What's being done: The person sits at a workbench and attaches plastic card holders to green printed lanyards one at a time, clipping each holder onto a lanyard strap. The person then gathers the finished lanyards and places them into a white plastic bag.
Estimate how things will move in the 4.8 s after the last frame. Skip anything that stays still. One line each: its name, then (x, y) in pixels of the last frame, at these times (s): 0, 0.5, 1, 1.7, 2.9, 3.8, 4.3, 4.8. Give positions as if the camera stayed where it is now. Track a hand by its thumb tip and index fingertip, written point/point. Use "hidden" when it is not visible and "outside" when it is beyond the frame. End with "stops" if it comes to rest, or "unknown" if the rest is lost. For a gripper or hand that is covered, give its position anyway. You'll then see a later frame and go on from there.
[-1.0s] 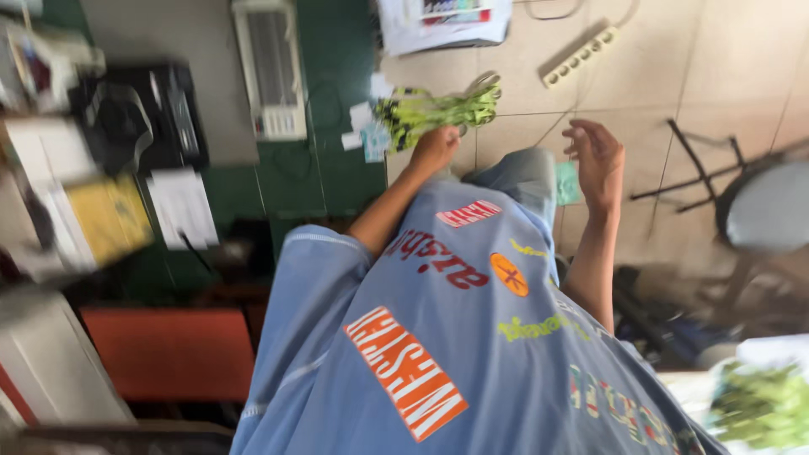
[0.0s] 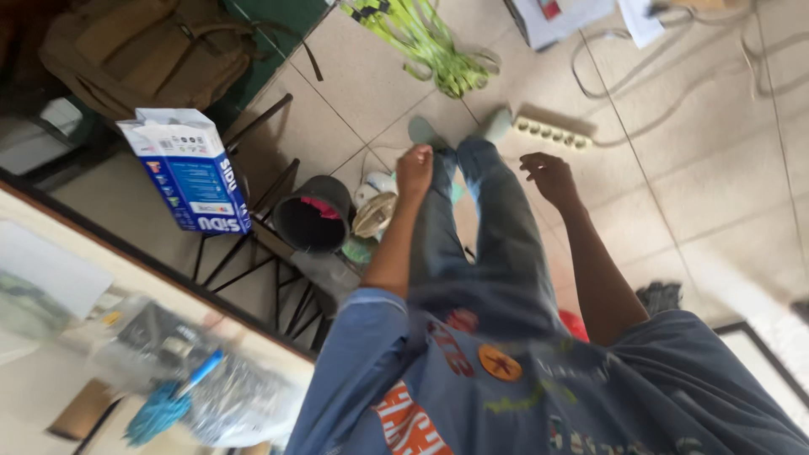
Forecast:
bundle of green printed lanyards: (415, 33) (415, 33) (415, 33) (415, 33) (415, 50) (356, 67) (418, 157) (312, 270)
left hand: (439, 129)/(437, 131) (409, 87)/(406, 78) unknown
right hand: (519, 149)/(513, 148) (444, 83)/(449, 84) (428, 94)/(429, 79) (453, 83)/(471, 78) unknown

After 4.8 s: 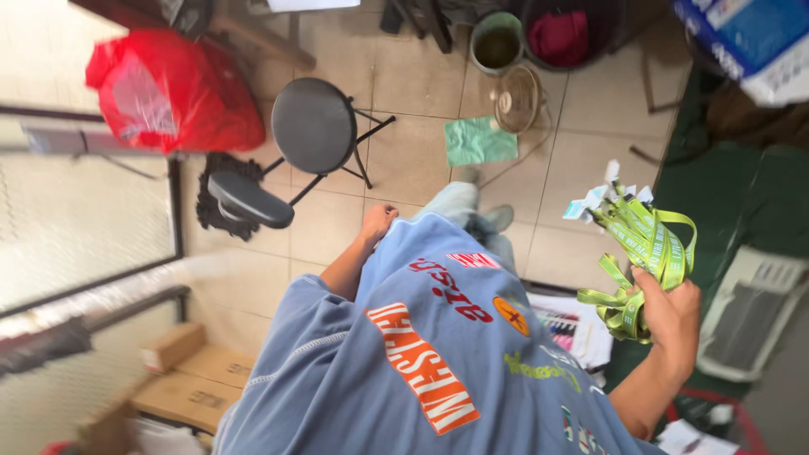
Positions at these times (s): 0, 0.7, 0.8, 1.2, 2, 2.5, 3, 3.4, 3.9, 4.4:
bundle of green printed lanyards: (646, 250) (450, 108) (397, 87) (286, 34) outside outside outside stops
left hand: (404, 206)/(402, 206) (389, 83)/(452, 81) (340, 63)/(400, 41) (208, 48)/outside outside outside outside (351, 10)/(356, 19) (424, 46)/(434, 40) (423, 71)/(435, 68)
right hand: (636, 273)/(637, 273) (435, 140)/(447, 127) (391, 124)/(403, 107) (313, 54)/(323, 30) outside outside outside outside (503, 142)/(516, 139) (516, 143)/(528, 138)

